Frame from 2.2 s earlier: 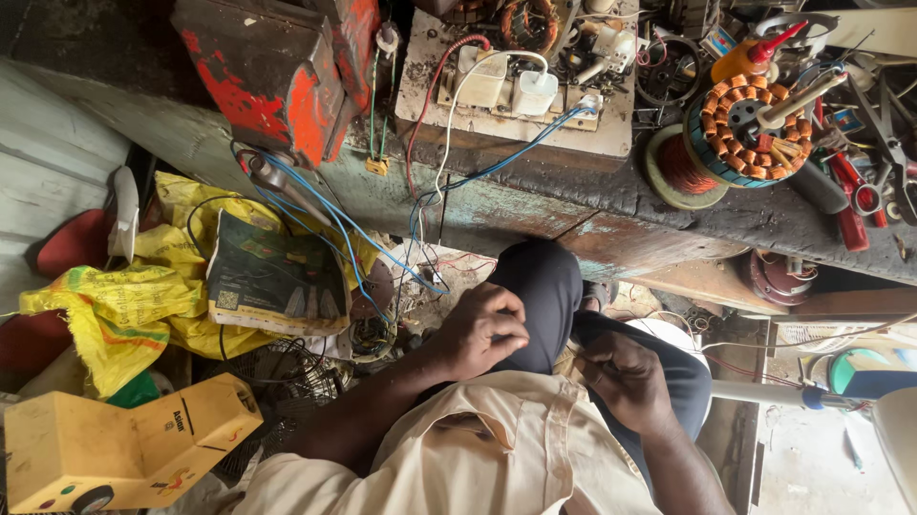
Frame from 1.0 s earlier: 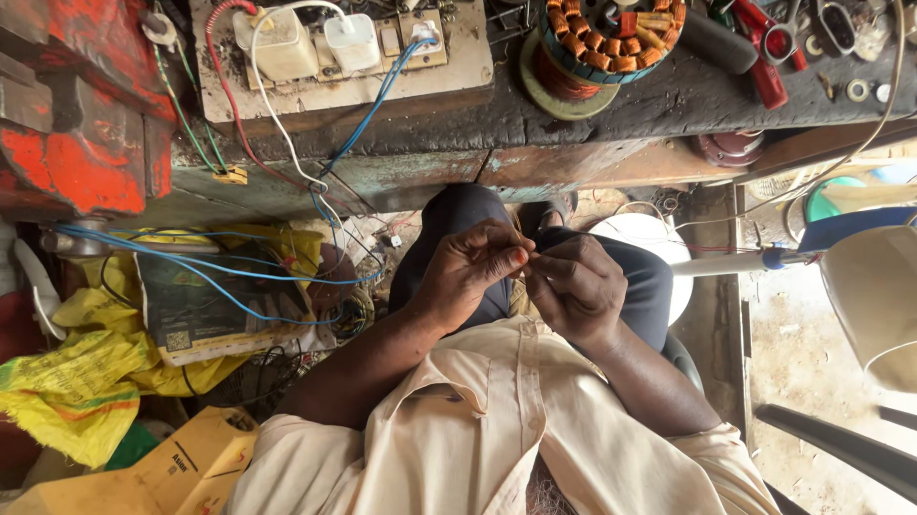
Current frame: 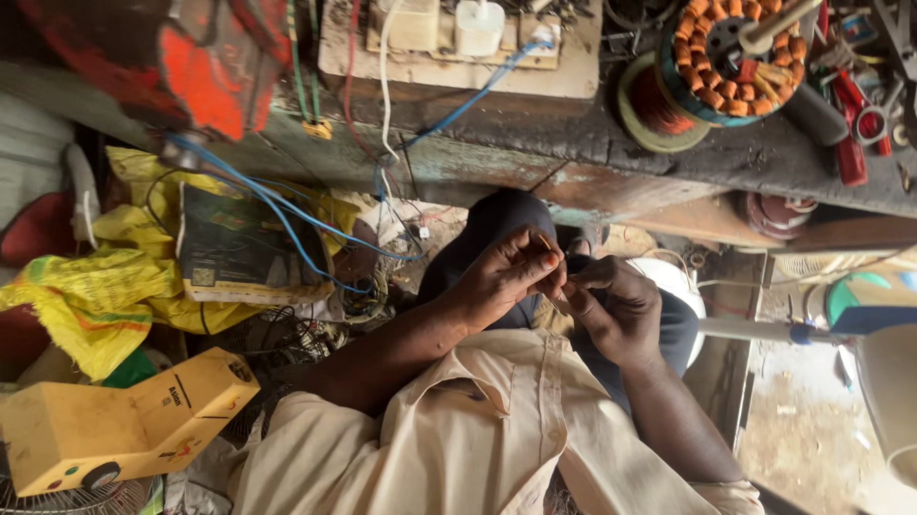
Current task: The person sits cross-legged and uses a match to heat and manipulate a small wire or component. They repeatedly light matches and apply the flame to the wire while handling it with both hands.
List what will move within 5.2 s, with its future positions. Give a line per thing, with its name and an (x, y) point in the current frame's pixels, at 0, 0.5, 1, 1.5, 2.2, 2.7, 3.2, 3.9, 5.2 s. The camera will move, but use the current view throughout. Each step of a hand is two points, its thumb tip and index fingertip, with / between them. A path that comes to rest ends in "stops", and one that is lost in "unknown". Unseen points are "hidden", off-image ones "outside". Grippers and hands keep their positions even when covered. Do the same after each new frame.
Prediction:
short thin copper wire: (562, 275) (539, 278) (563, 285) (566, 282) (592, 288) (617, 283) (632, 267) (634, 258) hidden
left hand: (548, 258)/(553, 264) (521, 260)/(522, 265) (535, 260)/(533, 269) (542, 255)/(542, 262) (573, 268)/(573, 273) (596, 261)/(594, 267) (619, 233)/(621, 240) (625, 248)/(621, 253) (614, 106)/(620, 79)
right hand: (568, 290)/(572, 287) (546, 290)/(550, 289) (575, 293)/(577, 290) (577, 293)/(580, 294) (591, 296)/(598, 296) (626, 294)/(628, 295) (649, 288)/(649, 288) (713, 239)/(712, 238) unknown

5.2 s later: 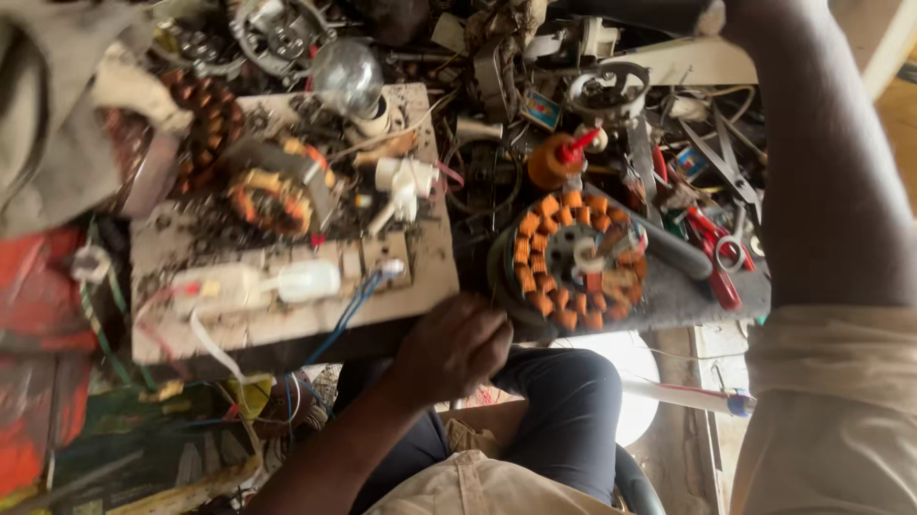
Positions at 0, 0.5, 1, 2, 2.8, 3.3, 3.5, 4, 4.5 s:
small blue and yellow matchbox: (540, 110) (540, 110) (540, 110) (540, 110) (551, 125) (666, 98) (765, 230) (611, 469) (612, 490)
left hand: (511, 344)/(509, 329) (502, 353)/(501, 331) (506, 335)/(513, 319) (520, 343)/(524, 325) (520, 341)/(519, 324) (522, 351)/(526, 338) (535, 363)/(533, 363) (554, 475)/(558, 455) outside/(545, 472)

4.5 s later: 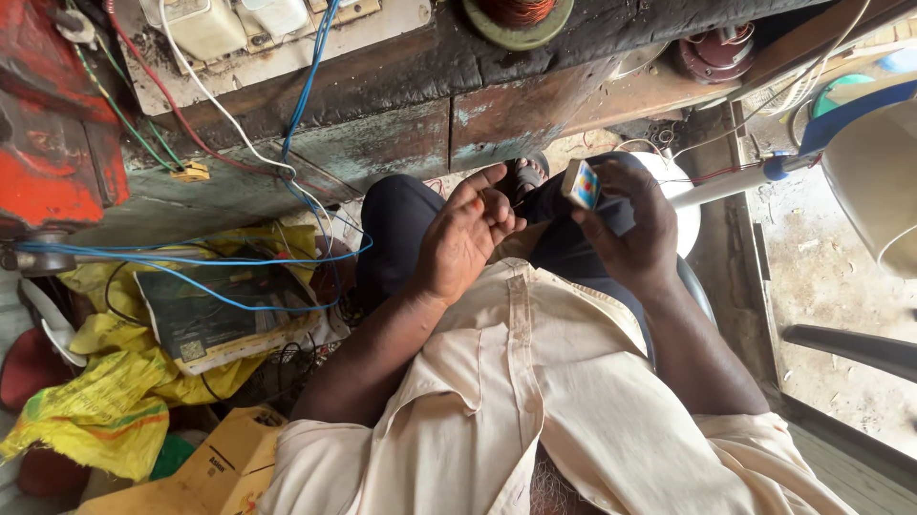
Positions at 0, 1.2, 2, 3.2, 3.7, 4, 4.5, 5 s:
small blue and yellow matchbox: (580, 183) hidden hidden hidden hidden hidden (550, 156) (520, 177)
short thin copper wire: hidden (543, 214) (535, 204) (535, 201) (501, 211) (480, 151) hidden hidden
left hand: (476, 201)/(504, 169) (512, 212)/(522, 203) (524, 206)/(530, 204) (512, 207)/(511, 207) (486, 187)/(485, 190) (480, 168)/(479, 168) (530, 124)/(527, 116) (497, 128)/(497, 125)
right hand: (578, 212)/(608, 170) (566, 230)/(573, 195) (541, 222)/(550, 198) (566, 193)/(564, 193) (603, 125)/(609, 121) unknown

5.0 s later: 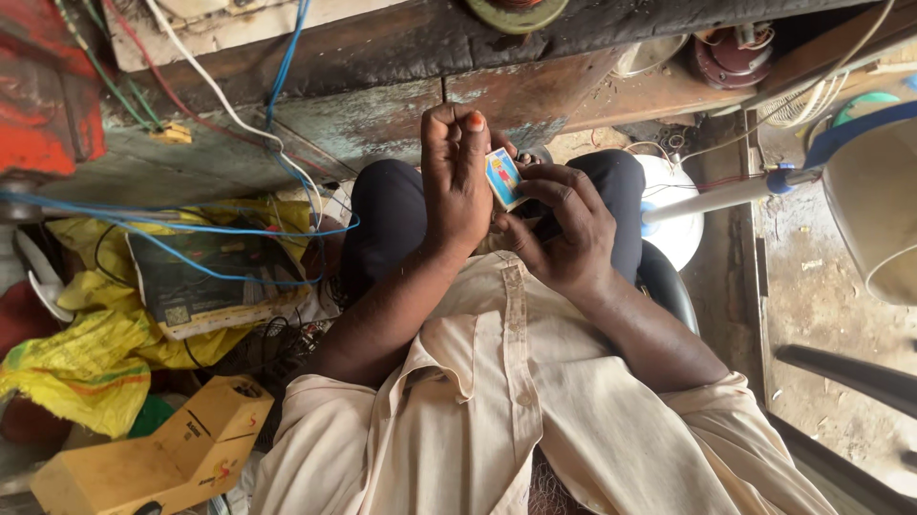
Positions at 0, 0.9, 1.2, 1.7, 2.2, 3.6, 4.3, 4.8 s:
small blue and yellow matchbox: (504, 177) (499, 214) (492, 208) (497, 217) (501, 223) (530, 207) (551, 195) (598, 91)
left hand: (479, 124)/(480, 121) (478, 162)/(486, 163) (472, 162)/(482, 164) (479, 180)/(489, 180) (480, 183)/(491, 186) (511, 173)/(510, 176) (531, 163)/(530, 165) (587, 73)/(580, 72)
right hand: (497, 216)/(526, 183) (525, 210)/(537, 201) (518, 213)/(515, 196) (517, 224)/(516, 210) (521, 230)/(525, 217) (578, 181)/(576, 179) (597, 185)/(604, 187) (663, 160)/(670, 148)

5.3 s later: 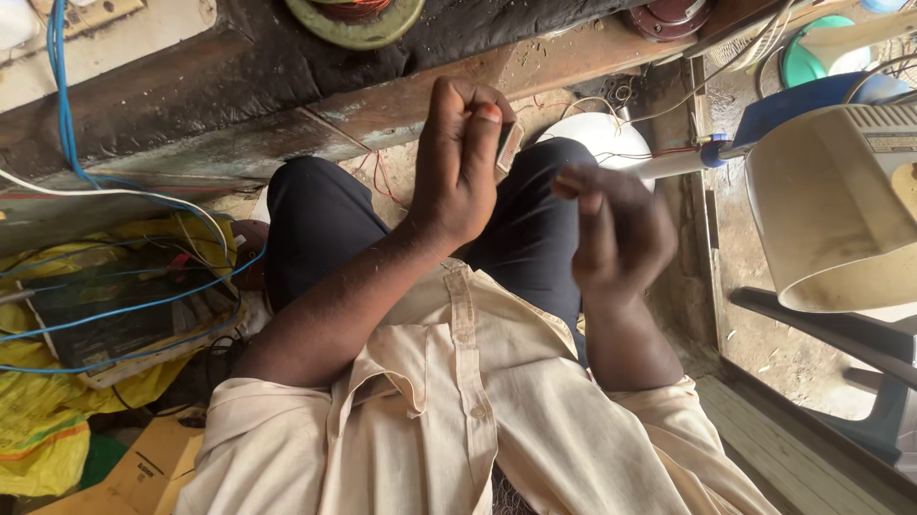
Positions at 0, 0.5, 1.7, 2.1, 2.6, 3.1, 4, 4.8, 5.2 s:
small blue and yellow matchbox: (509, 145) (516, 162) hidden hidden hidden hidden hidden hidden hidden
short thin copper wire: hidden hidden hidden (444, 172) (405, 205) (407, 206) (400, 220) (397, 273) (405, 272)
wooden matchstick: hidden hidden (606, 148) (549, 170) (526, 175) (482, 188) (447, 212) (432, 214) (421, 256)
left hand: (488, 108)/(490, 114) (494, 127)/(493, 132) (532, 41)/(535, 1) (433, 196)/(424, 186) (384, 227)/(375, 223) (378, 230)/(369, 229) (370, 237)/(360, 237) (381, 269)/(369, 272) (390, 258)/(388, 258)
right hand: (594, 190)/(589, 177) (564, 217)/(572, 212) (633, 141)/(628, 134) (571, 170)/(560, 157) (552, 170)/(550, 161) (509, 193)/(508, 181) (467, 210)/(461, 207) (452, 210)/(442, 211) (437, 251)/(432, 248)

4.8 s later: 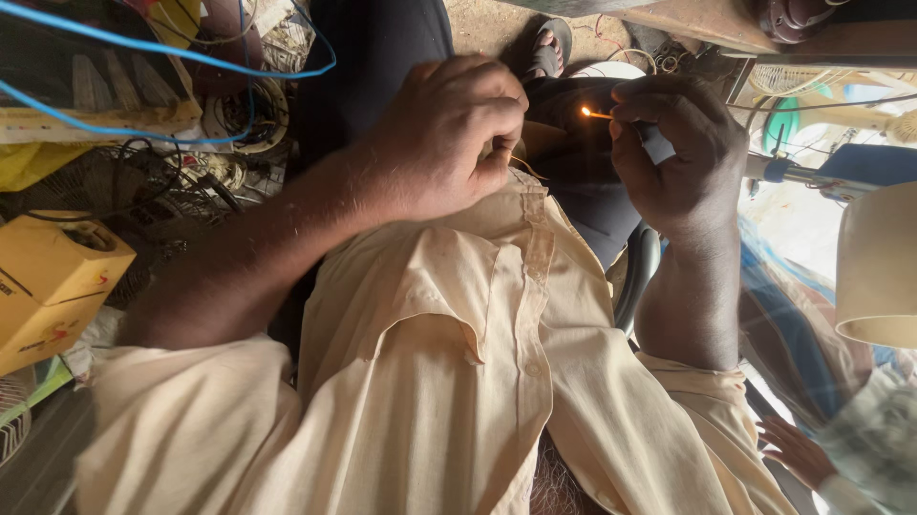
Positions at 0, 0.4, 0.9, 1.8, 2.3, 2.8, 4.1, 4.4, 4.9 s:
short thin copper wire: (526, 166) (537, 169) (539, 164) (534, 175) (534, 174) (535, 174) (562, 142) (674, 117) (724, 149)
wooden matchstick: (600, 114) (568, 158) (573, 155) (544, 156) (543, 157) (546, 161) (623, 137) (672, 125) (700, 131)
left hand: (502, 153)/(493, 149) (527, 144)/(524, 143) (521, 142)/(515, 140) (517, 154)/(517, 136) (513, 156)/(504, 136) (522, 158)/(511, 132) (562, 121)/(559, 107) (674, 68)/(669, 73) (676, 111)/(656, 109)
right hand: (625, 121)/(622, 117) (585, 161)/(596, 155) (596, 157)/(598, 151) (562, 156)/(565, 145) (560, 157)/(562, 149) (560, 161)/(563, 153) (636, 143)/(646, 138) (684, 144)/(699, 137) (708, 150)/(726, 145)

